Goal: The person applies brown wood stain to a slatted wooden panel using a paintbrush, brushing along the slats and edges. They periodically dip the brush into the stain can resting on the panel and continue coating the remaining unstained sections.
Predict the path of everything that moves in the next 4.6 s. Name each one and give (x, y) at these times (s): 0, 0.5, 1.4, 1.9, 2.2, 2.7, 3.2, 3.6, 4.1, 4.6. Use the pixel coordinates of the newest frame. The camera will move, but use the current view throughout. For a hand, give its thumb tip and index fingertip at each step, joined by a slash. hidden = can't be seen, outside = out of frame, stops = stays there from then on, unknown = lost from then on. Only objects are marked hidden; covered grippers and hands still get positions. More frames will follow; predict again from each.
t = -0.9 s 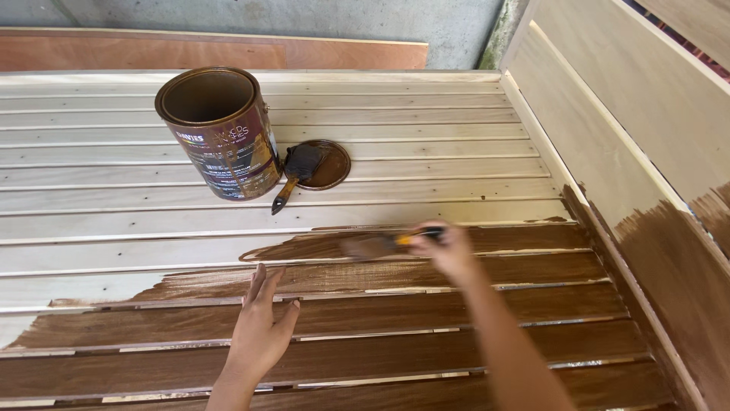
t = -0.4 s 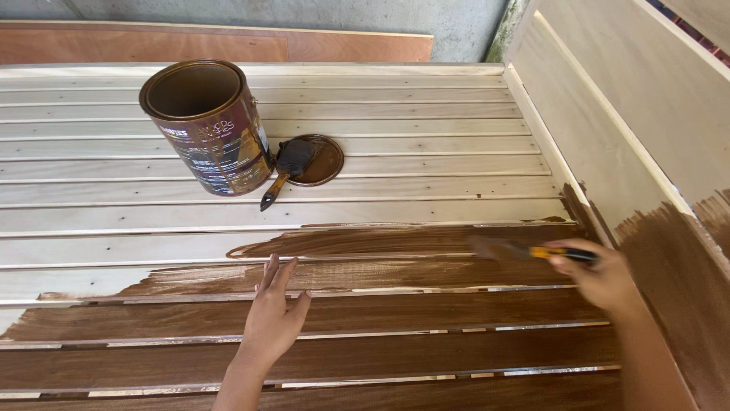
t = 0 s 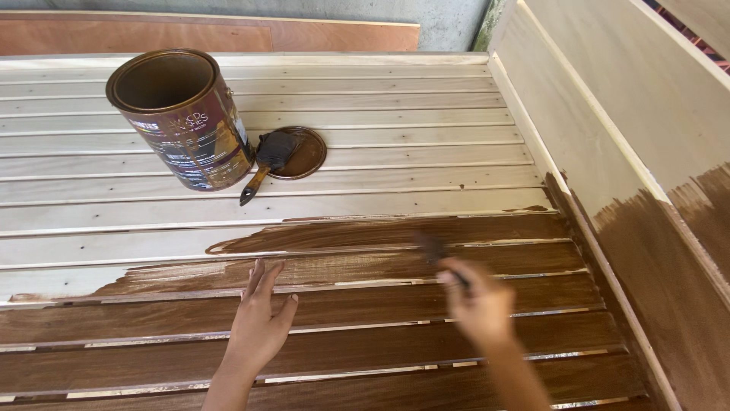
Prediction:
paintbrush with yellow and black handle: (443, 260) (483, 236) (349, 244) (241, 240) (397, 234) (189, 237) (436, 243) (284, 244) (257, 246) (391, 229)
left hand: (293, 298)/(281, 260) (291, 295)/(275, 261) (199, 295)/(174, 254) (129, 301)/(90, 260) (158, 292)/(125, 254) (137, 307)/(103, 267) (167, 287)/(139, 251) (151, 296)/(118, 261) (130, 303)/(92, 268) (154, 297)/(121, 265)
right hand: (446, 278)/(447, 268) (480, 253)/(482, 241) (351, 267)/(344, 255) (253, 236)/(256, 235) (420, 226)/(427, 235) (207, 226)/(223, 225) (459, 238)/(463, 235) (303, 244)/(303, 235) (275, 251)/(278, 238) (415, 224)/(430, 234)

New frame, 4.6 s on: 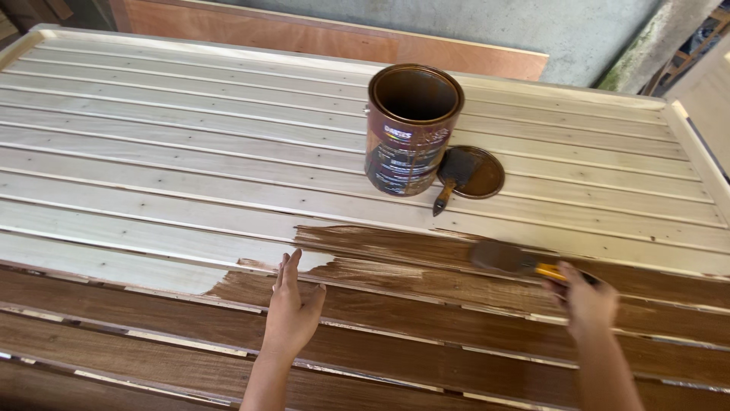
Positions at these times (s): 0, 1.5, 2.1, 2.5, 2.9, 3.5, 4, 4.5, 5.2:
paintbrush with yellow and black handle: (532, 266) (301, 243) (362, 249) (277, 224) (438, 261) (291, 230) (352, 262) (257, 239) (234, 263)
left hand: (321, 288)/(296, 251) (242, 296)/(206, 268) (256, 299)/(222, 269) (254, 307)/(220, 269) (273, 289)/(246, 258) (250, 307)/(224, 271) (227, 306)/(200, 275) (228, 306)/(196, 278) (197, 305)/(160, 274)
right hand: (567, 267)/(577, 280) (320, 233)/(327, 250) (378, 238)/(383, 246) (289, 208)/(303, 225) (465, 263)/(465, 262) (321, 241)/(303, 229) (380, 270)/(360, 258) (273, 253)/(271, 252) (249, 271)/(249, 268)

